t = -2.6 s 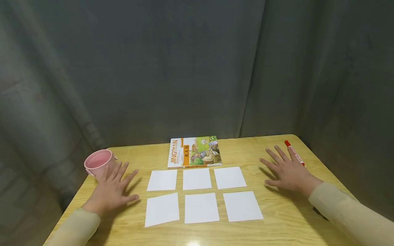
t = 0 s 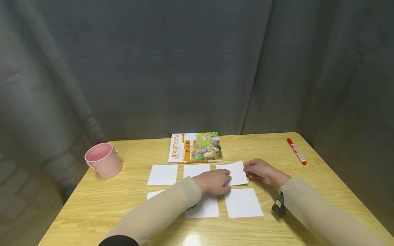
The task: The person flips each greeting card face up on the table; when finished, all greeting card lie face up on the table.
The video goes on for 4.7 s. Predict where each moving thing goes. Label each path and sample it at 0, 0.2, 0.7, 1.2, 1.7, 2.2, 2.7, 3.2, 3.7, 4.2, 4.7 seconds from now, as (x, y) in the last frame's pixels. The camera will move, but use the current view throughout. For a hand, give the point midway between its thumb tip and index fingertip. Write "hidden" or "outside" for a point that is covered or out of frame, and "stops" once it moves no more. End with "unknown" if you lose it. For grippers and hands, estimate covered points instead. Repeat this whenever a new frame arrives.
sunflower greeting card: (231, 174) (233, 169) (231, 163) (231, 160) (230, 161) (234, 175) (225, 147) (228, 150) (238, 166) (236, 169) (236, 170)
left hand: (231, 187) (224, 173) (217, 163) (219, 159) (218, 159) (223, 172) (220, 161) (230, 170) (233, 178) (233, 186) (233, 187)
right hand: (247, 171) (249, 166) (247, 161) (249, 158) (247, 160) (244, 164) (243, 159) (245, 157) (254, 162) (255, 169) (254, 170)

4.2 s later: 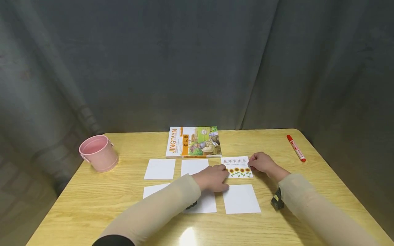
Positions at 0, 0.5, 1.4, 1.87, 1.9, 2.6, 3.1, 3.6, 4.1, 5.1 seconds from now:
pink carnation greeting card: (195, 167) (195, 167) (195, 167) (193, 173) (193, 173) (192, 171) (194, 168) (195, 161) (196, 160) (197, 178)
left hand: (232, 183) (231, 184) (194, 170) (192, 178) (192, 178) (193, 178) (190, 173) (187, 161) (187, 160) (197, 161)
right hand: (254, 166) (253, 166) (215, 161) (214, 165) (213, 165) (211, 165) (213, 163) (215, 157) (217, 157) (209, 162)

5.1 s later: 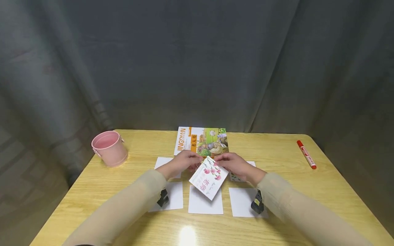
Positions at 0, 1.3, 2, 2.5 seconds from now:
pink carnation greeting card: (209, 178) (206, 163) (208, 170) (208, 170)
left hand: (204, 162) (192, 157) (211, 178) (210, 180)
right hand: (217, 163) (223, 163) (223, 170) (224, 160)

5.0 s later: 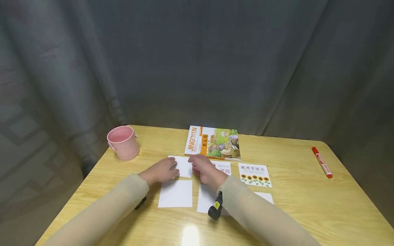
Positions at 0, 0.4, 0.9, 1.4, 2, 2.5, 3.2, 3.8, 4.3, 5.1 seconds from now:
sunflower greeting card: (180, 167) (179, 164) (185, 156) (189, 155) (189, 151) (187, 172) (187, 146) (185, 165) stops
left hand: (178, 169) (178, 166) (174, 163) (176, 155) (175, 154) (182, 158) (171, 145) (182, 166) (186, 173) (170, 185)
right hand: (191, 161) (192, 160) (201, 155) (205, 154) (205, 156) (199, 162) (200, 157) (197, 167) (197, 168) (196, 184)

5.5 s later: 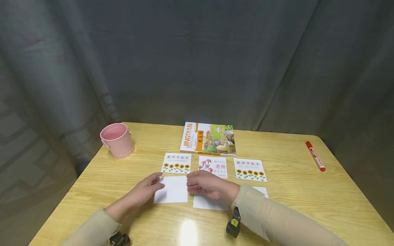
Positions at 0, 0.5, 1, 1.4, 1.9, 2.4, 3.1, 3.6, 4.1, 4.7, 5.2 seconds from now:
sunflower greeting card: (171, 189) (172, 189) (171, 188) (172, 186) (177, 172) (180, 164) (175, 190) (174, 162) (176, 182) (169, 188) (167, 187)
left hand: (166, 182) (172, 202) (174, 202) (177, 192) (164, 173) (164, 166) (175, 175) (159, 163) (164, 174) (180, 200) (182, 196)
right hand: (188, 183) (187, 184) (189, 182) (185, 183) (195, 171) (198, 165) (189, 176) (190, 174) (192, 180) (189, 184) (219, 179)

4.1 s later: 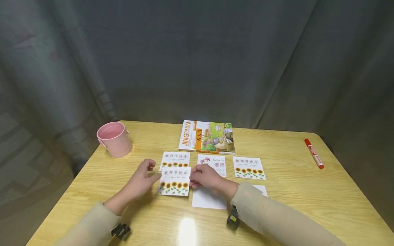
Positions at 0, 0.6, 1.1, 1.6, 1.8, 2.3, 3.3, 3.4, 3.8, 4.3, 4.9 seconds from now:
sunflower greeting card: (175, 181) (168, 187) stops
plum blossom greeting card: (209, 195) (209, 195) (209, 195) (209, 195) (212, 194) (211, 193) (215, 180) (214, 173) (213, 167) (213, 168) (211, 181)
left hand: (162, 174) (179, 200) (180, 195) (215, 206) (215, 210) (215, 209) (207, 176) (202, 170) (198, 166) (198, 161) (206, 165)
right hand: (191, 179) (188, 184) (218, 177) (230, 188) (231, 187) (229, 185) (231, 175) (232, 171) (232, 168) (230, 168) (218, 169)

